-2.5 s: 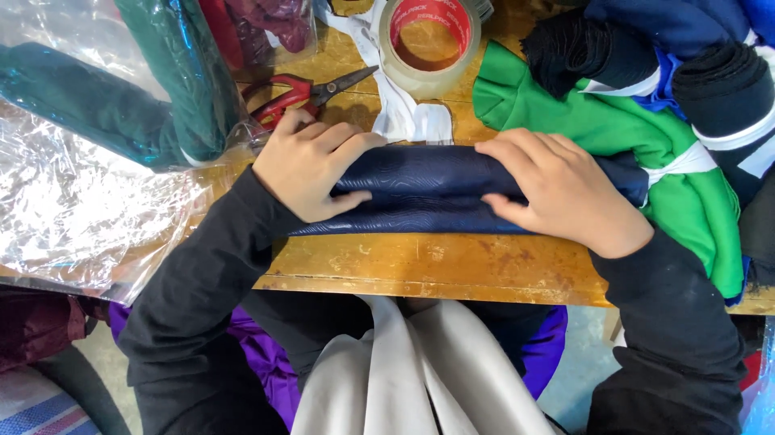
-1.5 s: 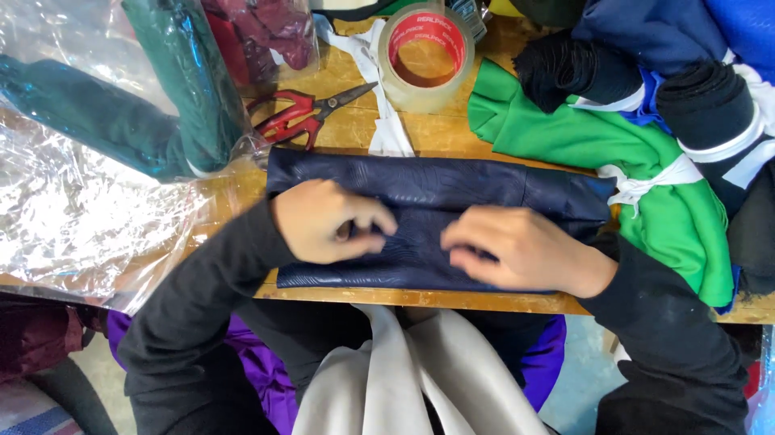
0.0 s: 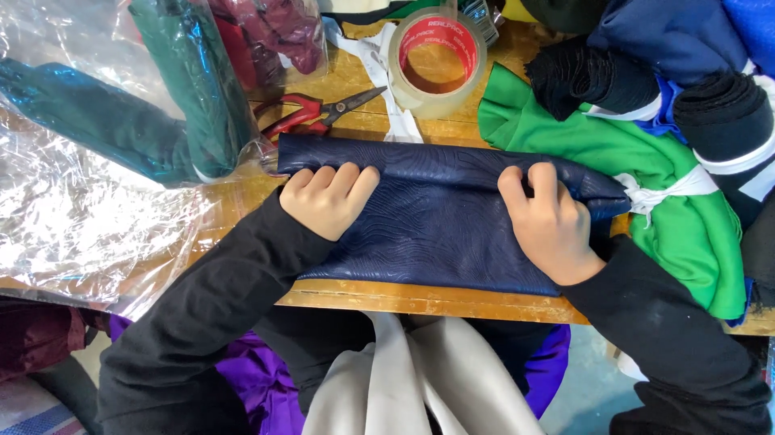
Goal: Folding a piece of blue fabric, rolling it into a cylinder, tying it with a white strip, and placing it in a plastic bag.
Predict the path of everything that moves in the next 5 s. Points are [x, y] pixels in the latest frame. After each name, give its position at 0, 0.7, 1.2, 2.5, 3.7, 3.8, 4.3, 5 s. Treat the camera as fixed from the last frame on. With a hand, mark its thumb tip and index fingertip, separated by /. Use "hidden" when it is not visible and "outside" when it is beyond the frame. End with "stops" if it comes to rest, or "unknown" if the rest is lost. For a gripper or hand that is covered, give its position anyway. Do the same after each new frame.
navy blue patterned fabric: [442, 215] [447, 210] [447, 212] [456, 231] [453, 230] [452, 229] [452, 228] [458, 226]
left hand: [359, 166]/[359, 184] [358, 148]/[355, 173] [373, 170]/[356, 159] [315, 183]/[349, 186] [375, 192]/[383, 169] [361, 167]/[374, 147] [398, 175]/[414, 157] [415, 232]/[459, 202]
right hand: [527, 174]/[517, 181] [531, 158]/[524, 166] [515, 175]/[533, 173] [549, 236]/[493, 204] [559, 238]/[546, 192] [588, 231]/[570, 193] [611, 227]/[594, 177] [595, 230]/[588, 172]

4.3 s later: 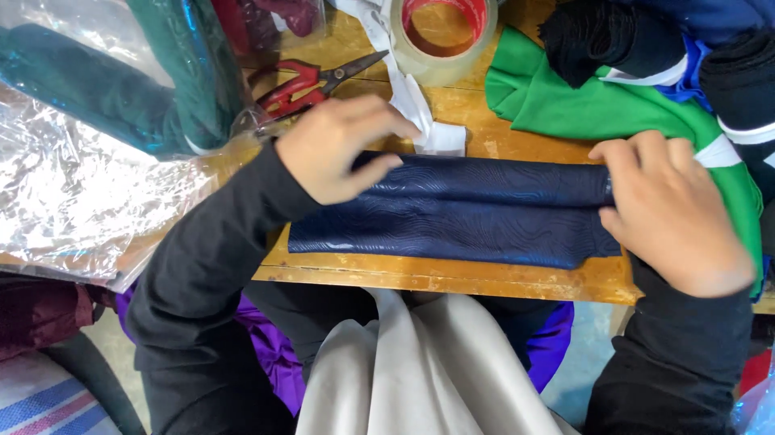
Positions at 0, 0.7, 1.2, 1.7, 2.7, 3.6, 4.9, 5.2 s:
navy blue patterned fabric: [454, 209] [459, 208] [458, 207] [463, 190] [471, 198] [470, 197] [459, 179] [459, 190]
white fabric strip: [429, 133] [429, 133] [429, 133] [429, 133] [429, 133] [429, 133] [458, 229] [451, 234]
left hand: [397, 154]/[413, 134] [415, 213]/[461, 182] [392, 198]/[389, 155] [398, 203]/[388, 157] [428, 204]/[428, 207] [439, 204]/[448, 189] [463, 307]/[453, 297] [471, 273]/[446, 258]
right hand: [620, 208]/[603, 155] [603, 211]/[598, 149] [501, 193]/[500, 142] [510, 200]/[517, 174] [489, 216]/[488, 196] [457, 254]/[456, 158] [465, 181]/[451, 145] [468, 212]/[451, 170]

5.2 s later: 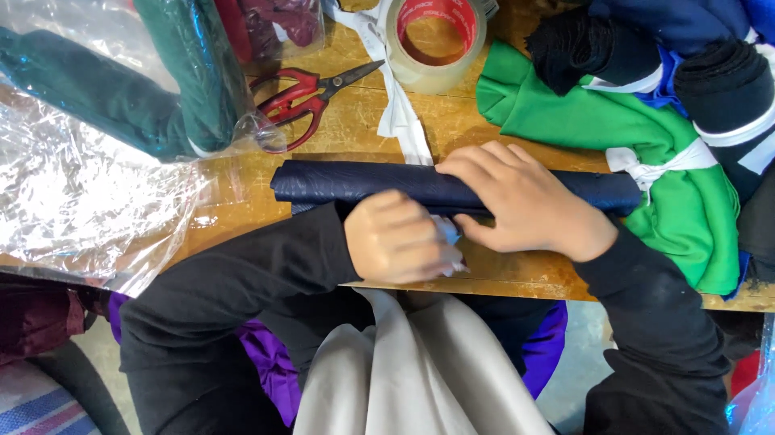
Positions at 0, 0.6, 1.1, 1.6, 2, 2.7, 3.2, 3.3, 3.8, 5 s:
navy blue patterned fabric: [451, 188] [462, 188] [462, 190] [447, 183] [465, 188] [454, 188] [464, 181] stops
white fabric strip: [443, 227] [433, 148] [436, 145] [416, 142] [432, 183] [427, 186] [461, 176] [463, 176] [456, 164] [453, 179]
left hand: [462, 266]/[439, 253] [443, 201]/[440, 203] [454, 232]/[455, 227] [499, 238]/[491, 227] [418, 137]/[412, 139] [387, 112]/[368, 113] [442, 120]/[435, 103] [451, 120]/[448, 91] [448, 103]/[463, 88] [427, 122]/[363, 141]
right hand: [460, 212]/[442, 170] [444, 104]/[457, 105] [467, 138]/[468, 109] [468, 205]/[448, 165] [487, 164]/[466, 144] [428, 188]/[442, 168] [475, 167]/[480, 154] [491, 158]/[493, 135] [631, 96]/[628, 71] [473, 157]/[480, 158]

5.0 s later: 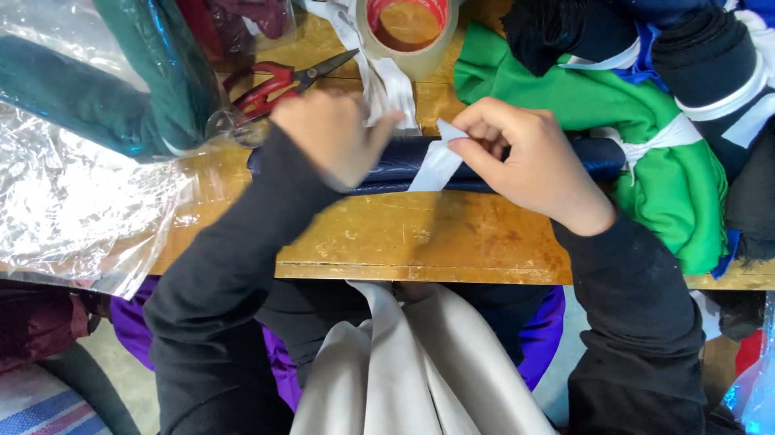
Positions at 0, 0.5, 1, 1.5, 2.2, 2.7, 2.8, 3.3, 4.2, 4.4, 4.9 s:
white fabric strip: [434, 167] [427, 159] [435, 148] [434, 148] [426, 151] [415, 166] [415, 163] [423, 159] stops
left hand: [407, 110]/[346, 132] [415, 119]/[402, 112] [431, 107]/[426, 118] [432, 131]/[414, 140] [418, 148]/[414, 147] [401, 140]/[405, 136] [402, 138]/[397, 139] [418, 126]/[420, 146] [420, 173]/[407, 170] [407, 186]/[400, 181] [439, 181]/[411, 171]
right hand: [453, 143]/[460, 144] [437, 132]/[437, 132] [451, 116]/[458, 108] [460, 100]/[461, 96] [448, 127]/[439, 104] [423, 143]/[408, 139] [424, 142]/[413, 137] [434, 151]/[436, 140] [467, 125]/[471, 140] [472, 114]/[478, 130] [443, 121]/[451, 127]

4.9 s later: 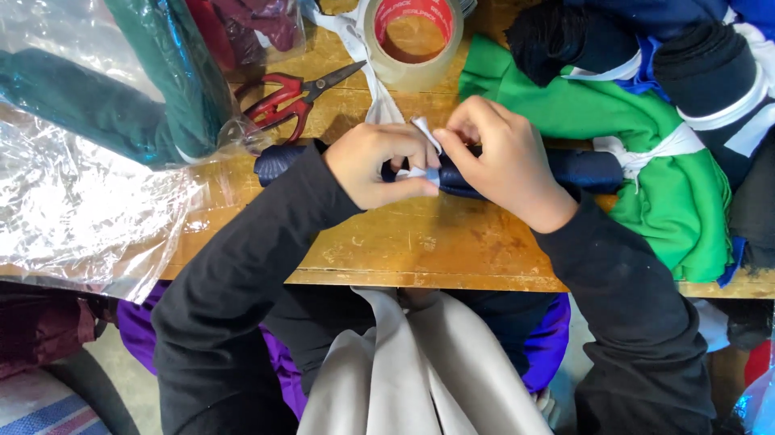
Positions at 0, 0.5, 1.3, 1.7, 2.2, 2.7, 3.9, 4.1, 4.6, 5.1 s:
navy blue patterned fabric: [442, 172] [442, 172] [442, 172] [442, 172] [442, 172] [442, 172] [442, 172] [442, 172] [442, 172] [439, 155]
white fabric strip: [429, 167] [437, 173] [438, 158] [430, 159] [430, 163] [425, 156] [420, 168] [419, 166] [422, 165] [443, 145]
left hand: [441, 190]/[413, 181] [434, 194]/[436, 168] [444, 180]/[446, 176] [429, 148]/[423, 146] [435, 147]/[429, 144] [421, 132]/[414, 124] [411, 145]/[414, 148] [415, 142]/[419, 151] [428, 139]/[432, 144] [389, 141]/[389, 120]
right hand: [444, 131]/[452, 138] [442, 149]/[438, 153] [442, 124]/[449, 131] [432, 149]/[432, 145] [436, 144]/[432, 144] [427, 145]/[431, 140] [422, 144]/[425, 146] [426, 141]/[431, 140] [424, 145]/[443, 153] [453, 128]/[464, 137]

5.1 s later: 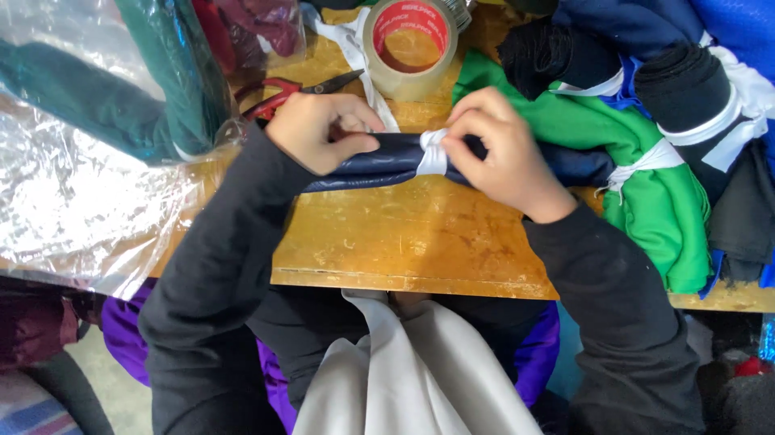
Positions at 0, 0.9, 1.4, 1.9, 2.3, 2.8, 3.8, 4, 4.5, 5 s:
white fabric strip: [432, 152] [415, 171] [415, 169] [415, 168] [416, 170] [421, 172] [422, 168] [418, 170] stops
left hand: [381, 147]/[381, 127] [411, 161]/[416, 146] [410, 156]/[412, 142] [404, 150]/[411, 135] [413, 164]/[411, 149] [429, 168]/[427, 165] [419, 153]/[416, 152] [417, 154]/[414, 150] [417, 153]/[414, 145] [413, 152]/[414, 155]
right hand: [442, 136]/[453, 144] [429, 159]/[437, 169] [433, 161]/[441, 166] [433, 158]/[436, 162] [432, 153]/[419, 145] [436, 145]/[438, 145] [424, 154]/[424, 137] [419, 158]/[436, 140] [423, 164]/[444, 142] [428, 148]/[441, 142]

